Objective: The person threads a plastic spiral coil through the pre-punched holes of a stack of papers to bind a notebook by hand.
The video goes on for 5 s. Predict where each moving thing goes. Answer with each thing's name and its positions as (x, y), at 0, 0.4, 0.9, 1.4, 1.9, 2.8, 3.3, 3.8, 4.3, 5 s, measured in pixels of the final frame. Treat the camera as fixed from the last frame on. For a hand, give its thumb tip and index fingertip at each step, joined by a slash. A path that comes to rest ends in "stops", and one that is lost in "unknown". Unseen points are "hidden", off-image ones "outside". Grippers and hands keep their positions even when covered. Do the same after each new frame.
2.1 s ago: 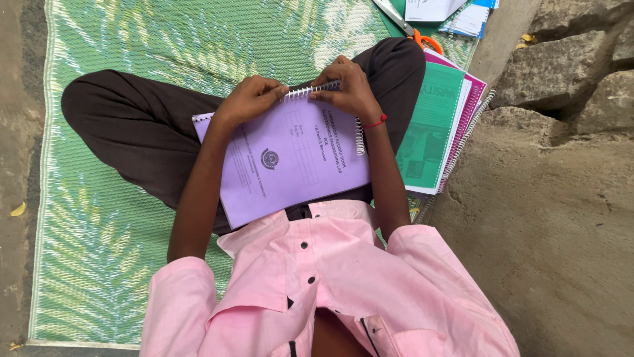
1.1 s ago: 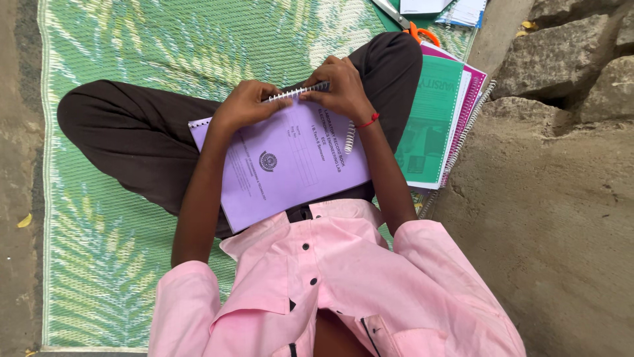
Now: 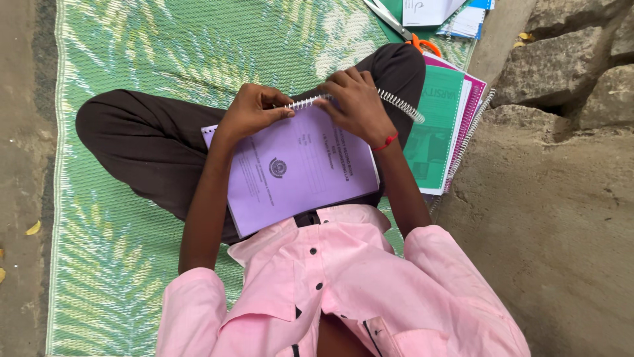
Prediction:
purple notebook: (296, 162) (296, 162) (298, 161) (299, 160) (297, 160) (307, 155) stops
white plastic spiral coil: (337, 94) (339, 94) (338, 96) (341, 97) (341, 96) (358, 90) (346, 98) (352, 95) stops
left hand: (291, 114)/(291, 105) (289, 115)/(288, 103) (292, 119)/(289, 103) (296, 119)/(291, 105) (287, 110)/(292, 104) (298, 102)/(298, 100) (309, 116)/(308, 96) (298, 113)/(297, 99) (297, 116)/(289, 104) (290, 108)/(286, 108)
right hand: (316, 106)/(320, 88) (323, 107)/(325, 93) (319, 104)/(324, 96) (314, 108)/(319, 100) (313, 109)/(315, 96) (308, 107)/(311, 92) (311, 104)/(317, 101) stops

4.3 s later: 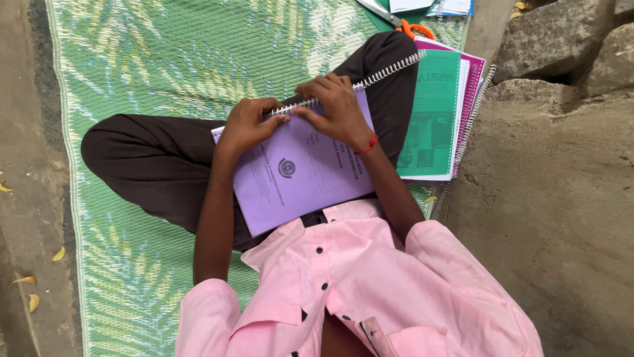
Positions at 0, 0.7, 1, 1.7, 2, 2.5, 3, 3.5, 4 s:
left hand: (289, 120)/(281, 109) (281, 112)/(279, 113) (288, 124)/(282, 108) (279, 117)/(277, 111) (287, 121)/(276, 105) (272, 118)/(272, 109) (283, 132)/(278, 103) (271, 101)/(274, 101) (276, 122)/(274, 110)

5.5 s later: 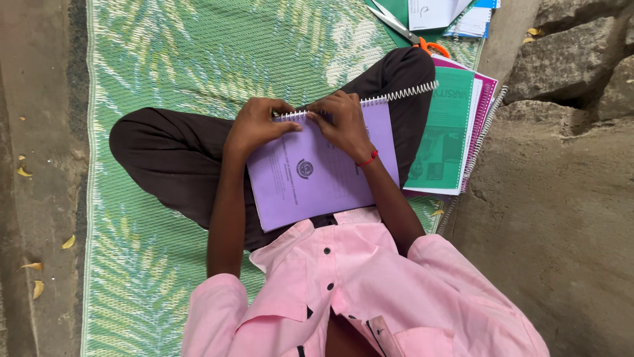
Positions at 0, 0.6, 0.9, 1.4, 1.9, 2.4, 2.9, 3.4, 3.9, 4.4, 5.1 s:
left hand: (299, 127)/(292, 113) (296, 118)/(292, 117) (292, 116)/(291, 112) (290, 116)/(288, 111) (295, 125)/(289, 113) (294, 127)/(287, 113) (292, 121)/(292, 111) (291, 114)/(286, 112) (281, 110)/(285, 108) (286, 116)/(285, 110) (284, 113)/(276, 121)

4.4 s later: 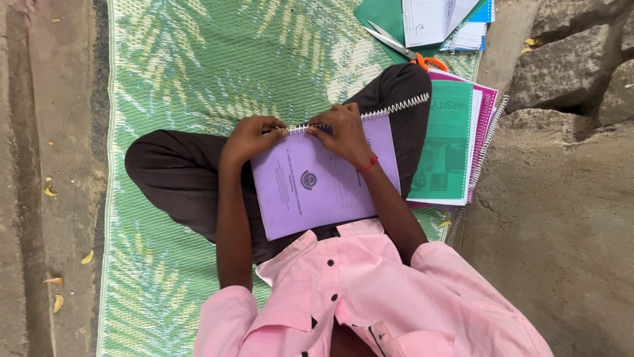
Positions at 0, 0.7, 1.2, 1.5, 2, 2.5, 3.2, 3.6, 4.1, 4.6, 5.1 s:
purple notebook: (325, 175) (326, 177) (327, 177) (327, 176) (328, 176) (326, 175) (327, 175) (327, 174) (329, 176) (336, 178) (338, 171)
white plastic spiral coil: (351, 119) (350, 121) (350, 121) (350, 121) (350, 120) (347, 119) (351, 119) (351, 120) (352, 121) (360, 124) (369, 121)
left hand: (285, 134)/(284, 128) (284, 132)/(277, 139) (284, 133)/(284, 133) (287, 137)/(283, 130) (290, 130)/(284, 129) (288, 137)/(281, 128) (281, 123)/(271, 137) (283, 134)/(282, 124) (285, 135)/(281, 119) (296, 138)/(294, 126) (296, 121)/(295, 116)
right hand: (307, 133)/(310, 125) (310, 134)/(312, 126) (309, 133)/(313, 124) (311, 130)/(314, 125) (311, 131)/(315, 125) (312, 129)/(316, 125) (313, 127)/(316, 123) (313, 130)/(318, 125) (312, 132)/(322, 126) (316, 126)/(316, 122) (315, 127)/(316, 114)

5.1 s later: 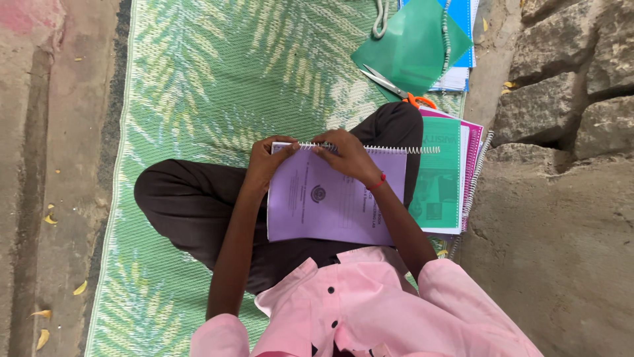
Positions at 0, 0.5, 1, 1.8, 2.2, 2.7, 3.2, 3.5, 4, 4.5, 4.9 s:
left hand: (297, 147)/(296, 143) (295, 148)/(295, 126) (295, 152)/(291, 125) (286, 145)/(289, 140) (292, 151)/(289, 129) (295, 146)/(287, 129) (296, 146)/(290, 129) (295, 147)/(288, 132) (284, 144)/(290, 135) (283, 143)/(292, 135) (290, 141)/(288, 133)
right hand: (315, 153)/(316, 141) (306, 146)/(307, 140) (303, 149)/(304, 140) (305, 145)/(305, 139) (304, 151)/(308, 138) (301, 152)/(305, 141) (301, 152)/(307, 143) (301, 148)/(303, 137) (304, 147)/(305, 142) (301, 150)/(306, 141) (304, 148)/(312, 143)

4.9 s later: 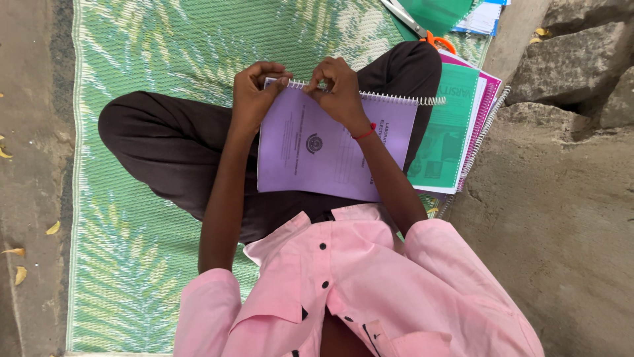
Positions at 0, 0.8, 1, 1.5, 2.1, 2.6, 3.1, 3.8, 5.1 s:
left hand: (285, 79)/(284, 69) (292, 85)/(288, 71) (291, 86)/(289, 68) (288, 80)/(288, 78) (289, 87)/(283, 55) (286, 78)/(286, 75) (290, 79)/(285, 62) (291, 83)/(290, 70) (291, 81)/(280, 62)
right hand: (302, 88)/(313, 84) (301, 93)/(310, 84) (299, 92)/(308, 81) (299, 90)/(306, 83) (299, 92)/(307, 78) (295, 90)/(302, 78) (298, 91)/(306, 75) (298, 87)/(301, 74) (301, 89)/(308, 80)

